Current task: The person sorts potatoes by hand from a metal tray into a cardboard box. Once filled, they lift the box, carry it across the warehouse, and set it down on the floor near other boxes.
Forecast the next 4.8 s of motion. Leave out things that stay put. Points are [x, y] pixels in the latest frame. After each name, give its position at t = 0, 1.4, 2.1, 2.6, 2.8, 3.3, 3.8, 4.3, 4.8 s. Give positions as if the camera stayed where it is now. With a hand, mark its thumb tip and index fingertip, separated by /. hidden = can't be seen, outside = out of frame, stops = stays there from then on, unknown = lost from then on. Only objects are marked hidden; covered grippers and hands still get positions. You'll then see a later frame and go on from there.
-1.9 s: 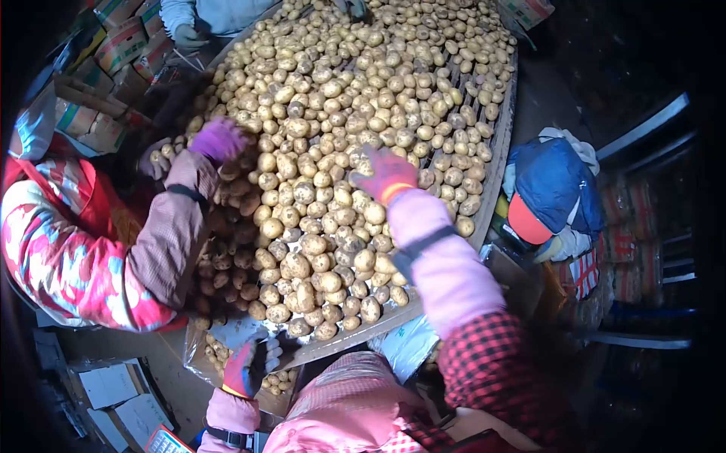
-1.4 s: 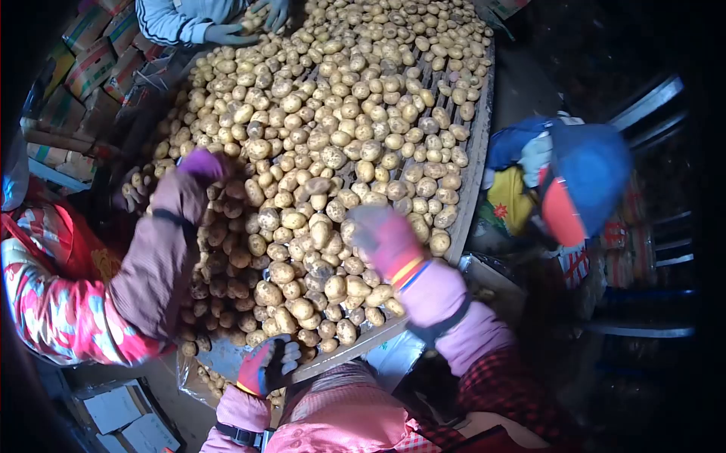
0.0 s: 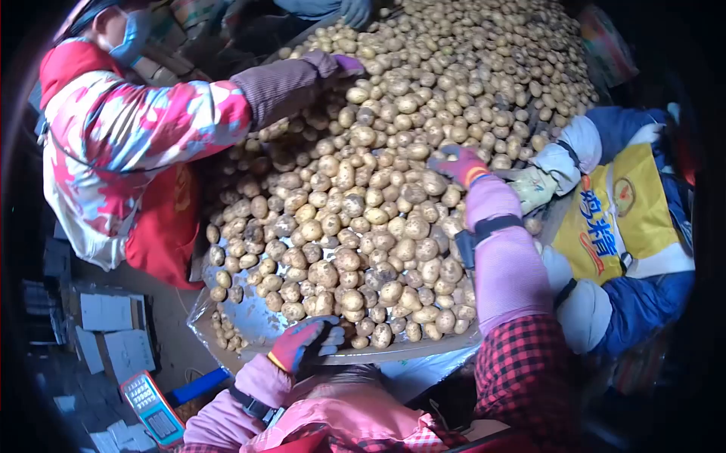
handful of yellow potatoes: hidden [261, 319] [227, 395] hidden hidden hidden hidden hidden hidden
yellow potato: hidden hidden hidden [261, 398] [268, 377] hidden hidden hidden hidden
left hand: [318, 325]/[335, 321] [239, 296]/[266, 281] [218, 385]/[227, 372] [251, 396]/[262, 389] [251, 382]/[258, 375] [234, 332]/[222, 323] [235, 339]/[224, 330] [268, 396]/[270, 385] [264, 415]/[274, 410]
right hand: [430, 165]/[445, 152] [360, 210]/[362, 184] [239, 384]/[243, 383] [264, 412]/[262, 389] [265, 387]/[266, 368] [351, 340]/[359, 322] [347, 335]/[353, 318] [350, 336]/[354, 320] [358, 333]/[364, 317]

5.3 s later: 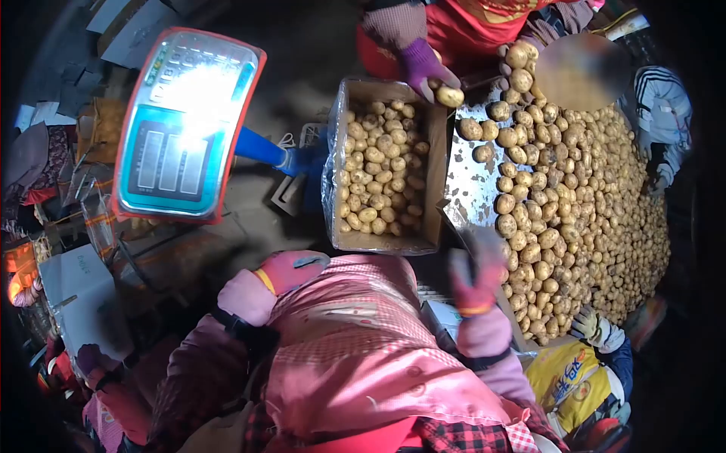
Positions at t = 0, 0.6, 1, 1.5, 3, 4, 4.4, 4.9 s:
oval yellow potato: hidden [373, 219] [473, 290] hidden hidden hidden hidden hidden
left hand: [321, 269]/[326, 260] [289, 289]/[292, 275] [375, 286]/[385, 268] [464, 316]/[467, 307] [285, 248]/[269, 227] [382, 283]/[381, 253] [322, 323]/[312, 286] [402, 304]/[394, 259]
right hand: [459, 257]/[476, 235] [365, 230]/[373, 206] [457, 291]/[480, 274] [467, 434]/[465, 435] [499, 267]/[493, 253] [519, 273]/[511, 259] [493, 249]/[484, 227] [515, 247]/[501, 222]

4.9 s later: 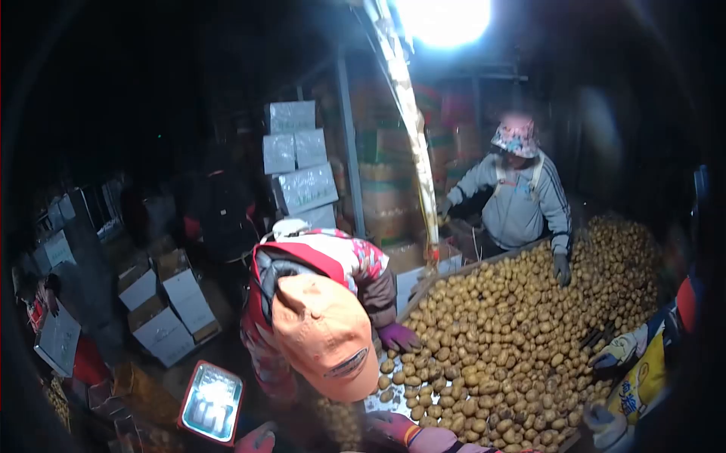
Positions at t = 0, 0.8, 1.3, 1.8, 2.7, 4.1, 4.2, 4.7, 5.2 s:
left hand: [269, 434]/[270, 425] outside/[282, 449] outside outside [256, 418]/[241, 398] [219, 417]/[203, 397] [194, 397]/[181, 381] outside outside
right hand: [369, 421]/[366, 416] [393, 411]/[396, 401] [462, 276]/[478, 247] [459, 306]/[472, 281] [388, 413]/[385, 399] [382, 439]/[380, 433] [378, 441]/[377, 435] [379, 446]/[381, 440] [411, 452]/[412, 446]

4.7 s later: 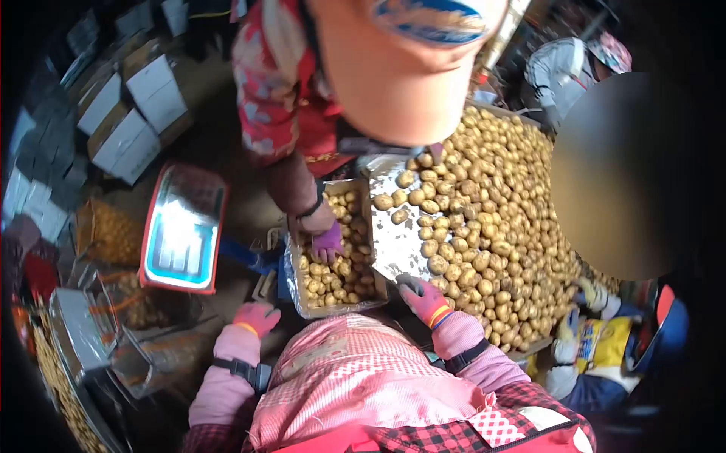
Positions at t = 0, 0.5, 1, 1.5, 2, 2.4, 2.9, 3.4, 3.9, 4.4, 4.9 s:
small yellow potato: hidden hidden hidden hidden [489, 210] [491, 218] [492, 230] [391, 302] [377, 310] [374, 323] [377, 310]
left hand: [278, 321]/[274, 314] [307, 308]/[300, 302] [296, 305]/[293, 298] [302, 308]/[298, 300] [316, 318]/[310, 312] [318, 316]/[311, 310] [301, 317]/[294, 310] [275, 329]/[271, 327] [260, 350]/[260, 351] [253, 362]/[250, 362] [250, 365]/[248, 367]
right hand: [402, 289]/[400, 280] [432, 302]/[430, 294] [421, 293]/[419, 287] [457, 249]/[464, 231] [488, 216]/[493, 199] [451, 185]/[454, 170] [492, 221]/[487, 218] [380, 287]/[380, 299] [365, 294]/[359, 301] [360, 306]/[357, 308] [368, 289]/[365, 290]

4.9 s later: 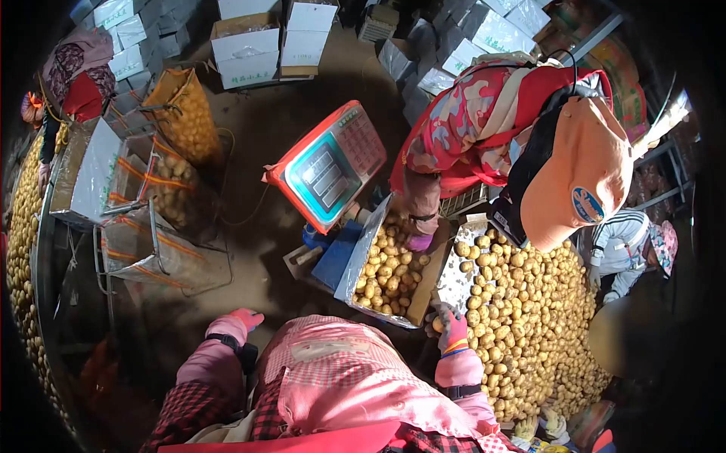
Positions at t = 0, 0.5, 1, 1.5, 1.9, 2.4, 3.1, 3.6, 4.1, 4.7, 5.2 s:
small yellow potato: [438, 324] [432, 334] [432, 364] hidden hidden hidden hidden hidden [460, 374] [438, 351] [411, 364]
large round potato: hidden hidden hidden hidden hidden [417, 280] [458, 437] outside hidden hidden hidden
left hand: [263, 317]/[255, 317] [267, 318]/[255, 318] [292, 309]/[277, 299] [298, 320]/[289, 315] [239, 359]/[226, 351] [289, 318]/[281, 313] [406, 353]/[411, 350] [410, 346]/[415, 343] [353, 308]/[348, 297] [275, 332]/[259, 324] [271, 302]/[261, 297]
right hand: [443, 304]/[435, 304] [438, 315]/[431, 313] [440, 347]/[431, 345] [406, 308]/[414, 297] [384, 285]/[397, 273] [409, 285]/[427, 270] [452, 437]/[469, 443] outside [474, 356]/[466, 351] [441, 330]/[434, 323] [417, 340]/[411, 335]

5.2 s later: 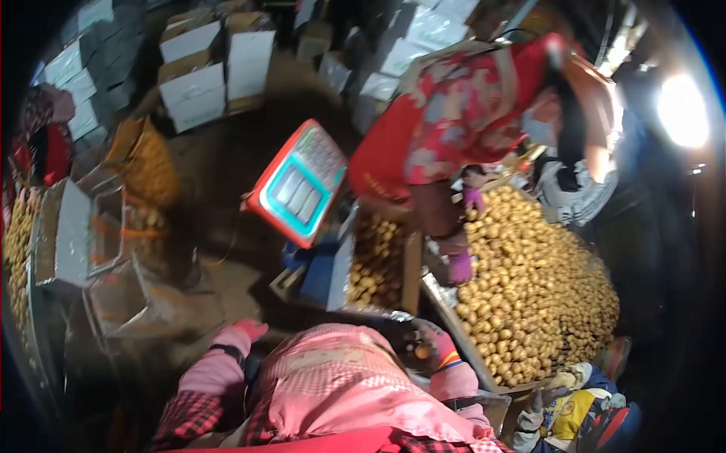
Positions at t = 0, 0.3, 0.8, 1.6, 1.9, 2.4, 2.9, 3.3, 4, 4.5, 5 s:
plastic-lined cardboard box of potatoes: [380, 260] [380, 260] [380, 260] [380, 260] [381, 259] [364, 266] [356, 266] [354, 271] [374, 278] [351, 297] [250, 365]
small yellow potato: [422, 351] [411, 337] hidden hidden hidden hidden hidden hidden hidden hidden hidden
left hand: [268, 327]/[256, 326] [241, 343]/[231, 347] [255, 341]/[243, 344] [244, 345]/[234, 345] [259, 341]/[249, 342] [247, 367]/[249, 364] [270, 351]/[270, 349] [314, 320]/[305, 322] [338, 307]/[331, 319] [304, 326]/[301, 334] [197, 411]/[201, 419]
right hand: [421, 326]/[414, 323] [421, 317]/[408, 317] [416, 316]/[404, 317] [388, 339]/[384, 334] [386, 313]/[390, 298] [344, 310]/[340, 310] [388, 229]/[397, 219] [392, 240]/[393, 243] [391, 222]/[393, 212] [389, 259]/[398, 256] [288, 313]/[304, 301]

